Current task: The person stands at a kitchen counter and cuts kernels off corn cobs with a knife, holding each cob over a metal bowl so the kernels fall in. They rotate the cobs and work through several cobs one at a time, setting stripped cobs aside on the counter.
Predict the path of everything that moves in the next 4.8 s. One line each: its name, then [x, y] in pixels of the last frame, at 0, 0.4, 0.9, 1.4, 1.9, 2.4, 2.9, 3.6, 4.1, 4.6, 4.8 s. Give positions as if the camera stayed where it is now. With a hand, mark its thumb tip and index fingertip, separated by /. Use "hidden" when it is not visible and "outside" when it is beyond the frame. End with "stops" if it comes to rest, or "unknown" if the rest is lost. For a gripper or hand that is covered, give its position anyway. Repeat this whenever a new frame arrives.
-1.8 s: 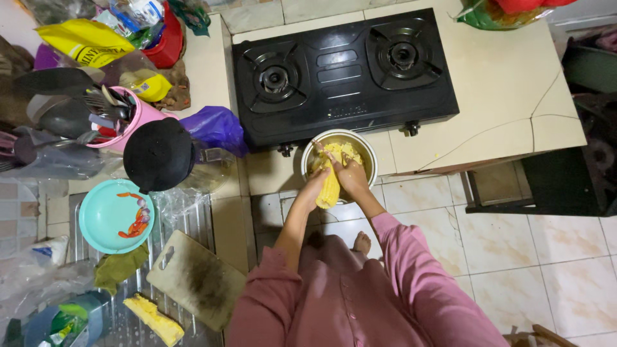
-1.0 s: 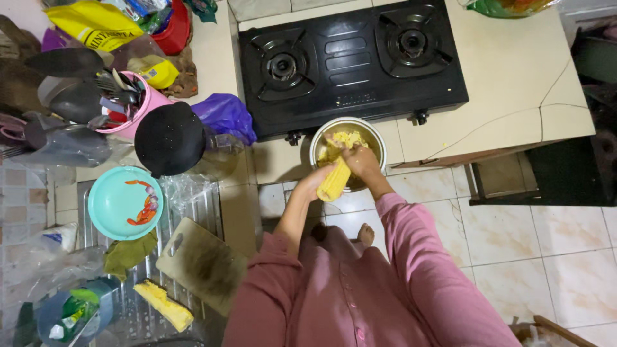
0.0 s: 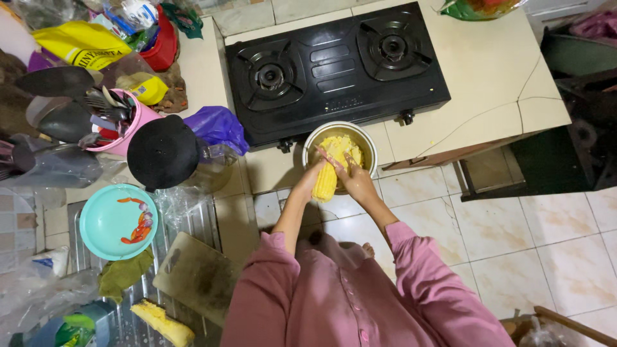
small kitchen knife: [335, 163] [335, 159] [327, 153] [341, 153] [347, 151] [347, 150] [345, 153] [333, 167] [329, 163] [328, 157] [340, 160]
left hand: [323, 159]/[331, 157] [325, 163]/[337, 175] [329, 161]/[320, 157] [322, 165]/[337, 170] [315, 158]/[331, 159] [333, 162]/[322, 138] [325, 153]/[316, 134] [320, 156]/[329, 159] [327, 161]/[333, 166] stops
right hand: [337, 167]/[347, 154] [333, 158]/[346, 162] [329, 155]/[341, 162] [341, 143]/[334, 151] [344, 154]/[349, 155] [353, 159]/[355, 155] [348, 159]/[355, 163] [336, 171]/[342, 158] [334, 165]/[338, 156] [334, 159]/[337, 164] [343, 153]/[345, 168]

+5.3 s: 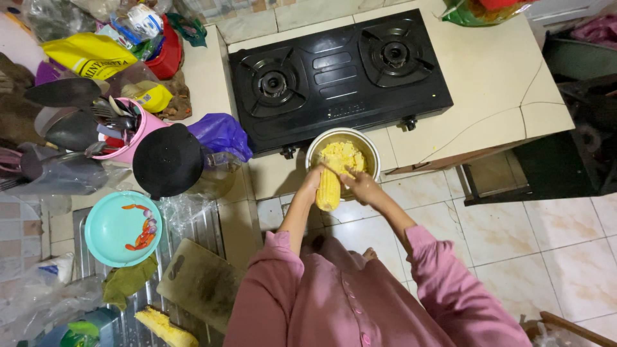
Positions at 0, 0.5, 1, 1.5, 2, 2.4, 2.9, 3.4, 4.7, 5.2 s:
yellow corn cob with kernels: [328, 187] [327, 189] [330, 187] [326, 182] [331, 185] [330, 184] [331, 182] [331, 185] [331, 183] [339, 181]
small kitchen knife: [339, 176] [337, 173] [346, 171] [339, 174] [342, 164] [337, 163] [352, 162] [341, 171] [342, 171] [335, 157]
right hand: [344, 176]/[348, 180] [340, 175]/[343, 169] [345, 163]/[344, 177] [345, 176]/[349, 171] [345, 164]/[347, 161] [342, 164]/[347, 165] [353, 154]/[351, 172] [348, 176]/[354, 185] [345, 174]/[354, 175] [341, 157]/[341, 154]

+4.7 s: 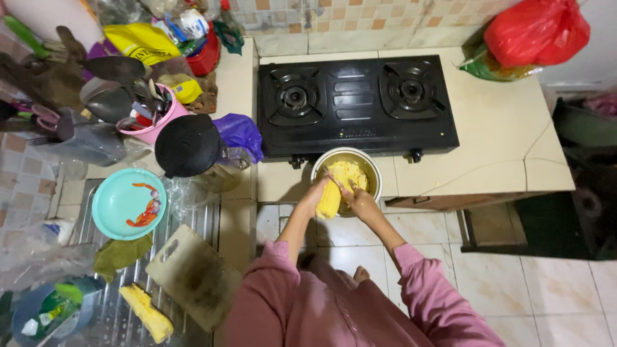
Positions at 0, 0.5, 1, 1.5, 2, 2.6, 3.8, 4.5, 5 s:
small kitchen knife: [341, 187] [338, 173] [336, 175] [342, 177] [341, 188] [341, 188] [337, 193] [336, 183] [340, 187]
right hand: [344, 190]/[352, 194] [342, 174]/[343, 172] [336, 175]/[340, 180] [345, 175]/[348, 186] [346, 192]/[352, 192] [345, 189]/[347, 189] [340, 194]/[346, 185] [339, 185]/[342, 178] [340, 188]/[341, 180]

